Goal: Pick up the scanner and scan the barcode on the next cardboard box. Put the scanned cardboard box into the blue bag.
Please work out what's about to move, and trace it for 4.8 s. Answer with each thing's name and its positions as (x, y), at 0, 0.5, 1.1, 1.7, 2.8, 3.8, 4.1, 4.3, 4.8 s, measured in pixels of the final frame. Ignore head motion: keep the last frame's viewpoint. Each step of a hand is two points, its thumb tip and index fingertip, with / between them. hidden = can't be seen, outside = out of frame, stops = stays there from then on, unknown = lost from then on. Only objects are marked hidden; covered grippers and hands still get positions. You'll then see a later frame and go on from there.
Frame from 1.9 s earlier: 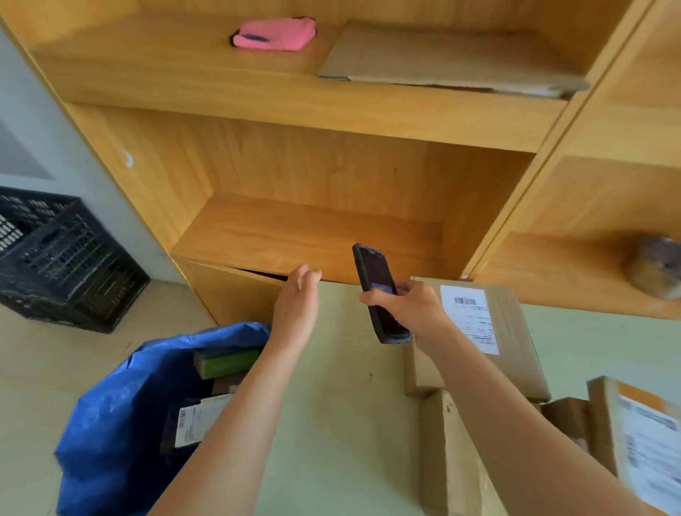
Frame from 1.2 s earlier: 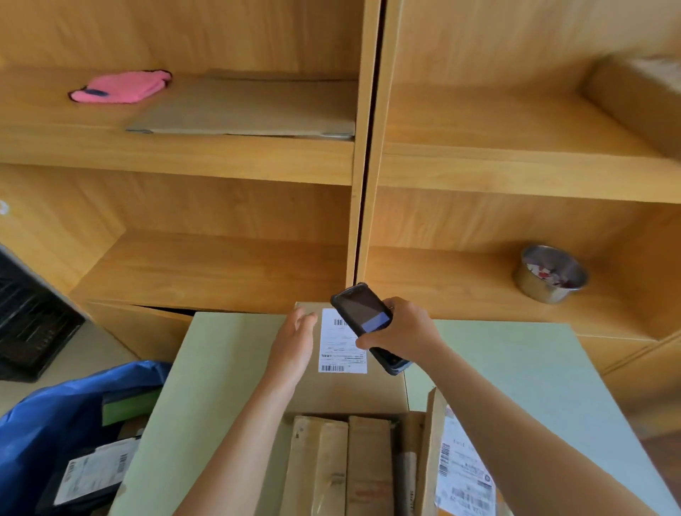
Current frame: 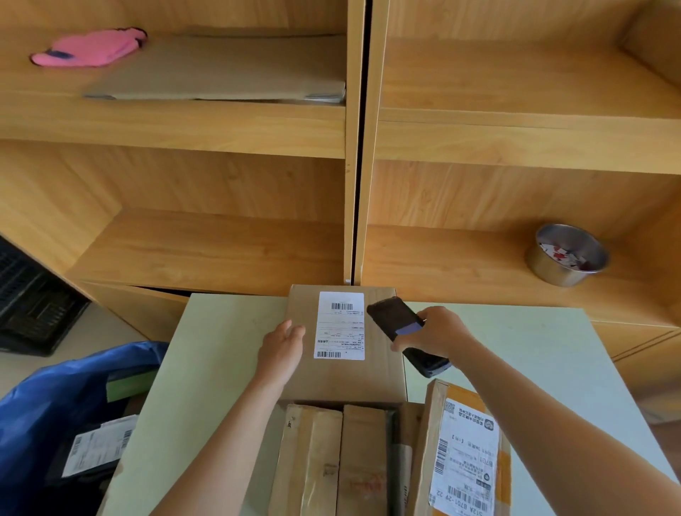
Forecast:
black handheld scanner: (409, 335) (396, 338) (296, 327) (72, 396) (94, 413) (240, 353) (354, 388) (444, 402) (613, 507)
large flat cardboard box: (344, 344) (340, 345) (252, 339) (55, 423) (96, 427) (85, 424) stops
left hand: (300, 325)/(291, 317) (294, 338)/(281, 337) (185, 336)/(178, 331) outside outside (170, 320)/(180, 302) (298, 344)/(300, 323) (374, 363)/(364, 340) (435, 423)/(417, 399)
right hand: (392, 345)/(415, 336) (375, 338)/(398, 345) (275, 331)/(296, 335) (38, 412)/(73, 403) (68, 426)/(97, 417) (208, 359)/(242, 350) (324, 394)/(352, 382) (415, 418)/(435, 387) outside/(625, 492)

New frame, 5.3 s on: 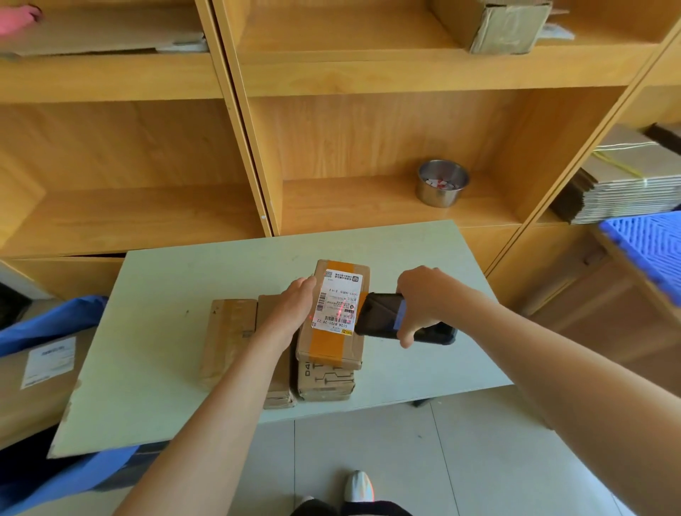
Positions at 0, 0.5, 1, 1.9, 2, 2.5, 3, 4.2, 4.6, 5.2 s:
black handheld scanner: (404, 318) (384, 308) (385, 304) (328, 279) (287, 279) (20, 333) outside (60, 295) (149, 270) (276, 300)
cardboard box with orange tape: (335, 312) (336, 312) (335, 312) (303, 293) (267, 295) (22, 353) (13, 390) hidden hidden hidden
left hand: (311, 274)/(321, 286) (313, 300)/(303, 287) (306, 294)/(303, 288) (263, 277)/(272, 278) (217, 280)/(236, 284) outside outside (2, 295)/(16, 284) (107, 260)/(118, 247) (239, 326)/(236, 303)
right hand: (400, 346)/(411, 310) (387, 330)/(390, 292) (378, 325)/(394, 298) (307, 280)/(324, 283) (264, 280)/(285, 284) outside/(27, 335) outside/(4, 371) (32, 301)/(63, 304) (122, 277)/(150, 274) (256, 304)/(275, 306)

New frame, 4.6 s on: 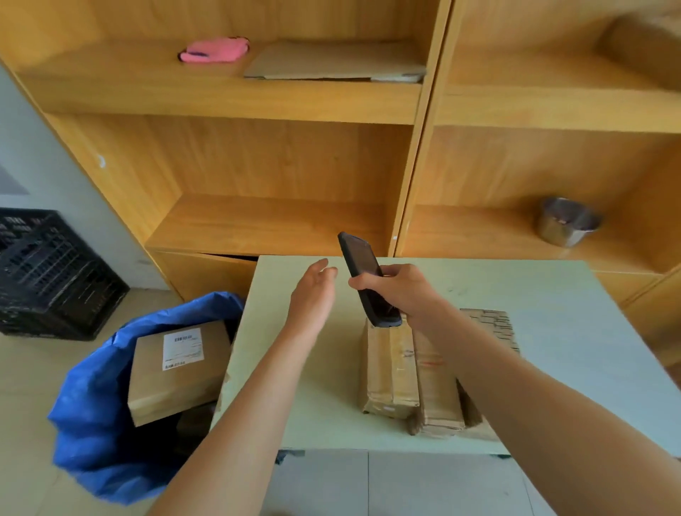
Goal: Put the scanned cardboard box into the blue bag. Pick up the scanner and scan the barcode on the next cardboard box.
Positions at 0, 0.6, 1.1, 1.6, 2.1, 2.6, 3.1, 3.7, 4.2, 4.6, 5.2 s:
black handheld scanner: (369, 280) (472, 325) (424, 328) (412, 343) (374, 337) (336, 328) (201, 348) (172, 393) (185, 372) (195, 374) (206, 363)
small cardboard box with yellowish tape: (389, 367) (388, 361) (356, 359) (344, 368) (349, 368) (319, 356) (188, 384) (174, 437) (176, 438) (180, 435) (194, 445)
left hand: (328, 265)/(325, 254) (421, 346)/(408, 322) (351, 342)/(343, 333) (311, 346)/(313, 345) (309, 346)/(316, 364) (285, 336)/(296, 343) (139, 372)/(159, 382) (115, 438)/(133, 442) (164, 415)/(161, 417) (196, 421)/(181, 417) (172, 366)/(183, 368)
right hand: (349, 283)/(364, 283) (458, 327)/(465, 331) (410, 335)/(422, 332) (421, 366)/(422, 336) (354, 340)/(377, 348) (319, 333)/(333, 334) (182, 359)/(198, 357) (149, 402)/(181, 394) (168, 378)/(190, 380) (176, 382)/(200, 385) (186, 369)/(209, 371)

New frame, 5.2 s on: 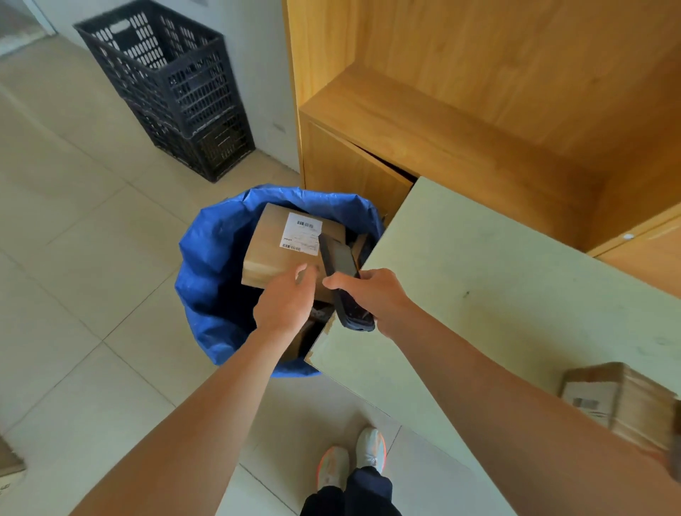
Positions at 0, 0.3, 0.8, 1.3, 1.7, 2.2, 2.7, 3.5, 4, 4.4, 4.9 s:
black handheld scanner: (346, 282) (464, 277) outside outside (657, 378) (640, 381) (641, 402) (651, 471) (652, 464) outside (667, 407)
narrow cardboard box with red-marked tape: (619, 406) (619, 406) (619, 406) (649, 477) (613, 414) (567, 388) (530, 378) (525, 377) (516, 371) (509, 369) (508, 367)
left hand: (309, 266)/(312, 269) (413, 243)/(415, 242) (679, 340)/(666, 360) (672, 403)/outside (578, 328)/(610, 360) (544, 352)/(552, 378) (479, 330)/(482, 339) (501, 341)/(519, 367) (545, 379)/(508, 354) (536, 392)/(492, 353) (533, 382)/(499, 354)
right hand: (326, 279)/(343, 292) (438, 273)/(448, 285) outside (669, 394)/(656, 416) (627, 364)/(646, 378) (623, 366)/(616, 385) (638, 436)/(665, 398) (666, 513)/(674, 455) (662, 486)/outside outside (680, 435)/outside

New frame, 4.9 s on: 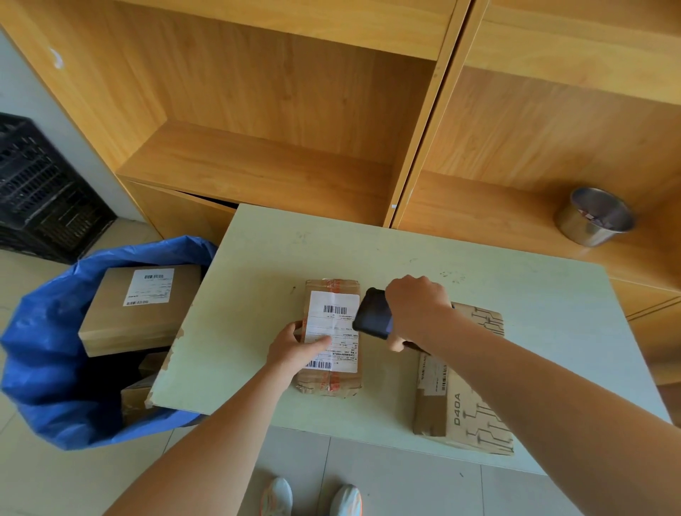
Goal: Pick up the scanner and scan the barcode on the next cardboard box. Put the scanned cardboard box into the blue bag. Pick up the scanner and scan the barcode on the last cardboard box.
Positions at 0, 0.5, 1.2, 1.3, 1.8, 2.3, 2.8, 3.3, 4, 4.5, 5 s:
black handheld scanner: (385, 319) (361, 327) (164, 276) (137, 278) (146, 281) (160, 268) (298, 235) (478, 304) (521, 329) (516, 345) (387, 315)
narrow cardboard box with red-marked tape: (331, 336) (338, 335) (163, 296) (142, 301) (154, 295) (170, 285) stops
cardboard box with black circuit pattern: (464, 378) (464, 378) (464, 378) (464, 378) (464, 378) (464, 378) (464, 378) (464, 378) (467, 380) (456, 364) (339, 335)
left hand: (332, 340)/(312, 329) (310, 325)/(320, 331) (90, 279)/(115, 291) (66, 285)/(92, 297) (41, 298)/(65, 304) (95, 257)/(119, 261) (250, 214)/(260, 213) (412, 293)/(413, 297) (445, 326)/(454, 347) (419, 317)/(437, 341) (300, 291)/(314, 315)
right hand: (398, 335)/(403, 312) (342, 327)/(359, 336) (139, 277)/(163, 287) (115, 280)/(136, 288) (125, 281)/(148, 284) (139, 264)/(159, 277) (274, 229)/(295, 240) (452, 296)/(469, 309) (501, 317)/(515, 336) (501, 338)/(503, 352) (376, 308)/(379, 325)

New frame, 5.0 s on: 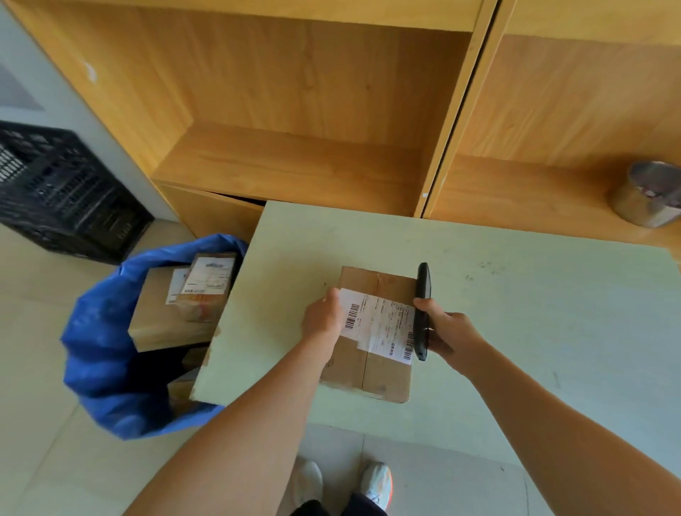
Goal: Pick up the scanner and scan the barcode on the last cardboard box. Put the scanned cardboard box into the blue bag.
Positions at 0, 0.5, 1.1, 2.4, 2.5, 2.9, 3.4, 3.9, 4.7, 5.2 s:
black handheld scanner: (422, 311) (426, 323) (433, 345) (416, 333) (405, 327) (257, 281) (133, 322) (171, 348) (209, 303) (362, 286)
cardboard box with black circuit pattern: (372, 332) (363, 337) (363, 337) (367, 332) (355, 325) (206, 290) (87, 352) (134, 387) (143, 374) (143, 374)
left hand: (332, 288)/(347, 312) (300, 299)/(305, 301) (298, 297)/(308, 297) (327, 317)/(340, 324) (314, 309)/(329, 311) (161, 283)/(181, 290) (38, 348)/(66, 352) (94, 365)/(112, 383) (119, 295)/(129, 295) (297, 256)/(288, 242)
right hand: (411, 304)/(414, 322) (420, 348)/(433, 318) (435, 376)/(444, 329) (407, 330)/(407, 343) (396, 324)/(396, 338) (248, 277)/(252, 292) (116, 324)/(132, 330) (146, 347)/(173, 355) (188, 304)/(214, 300) (341, 286)/(365, 285)

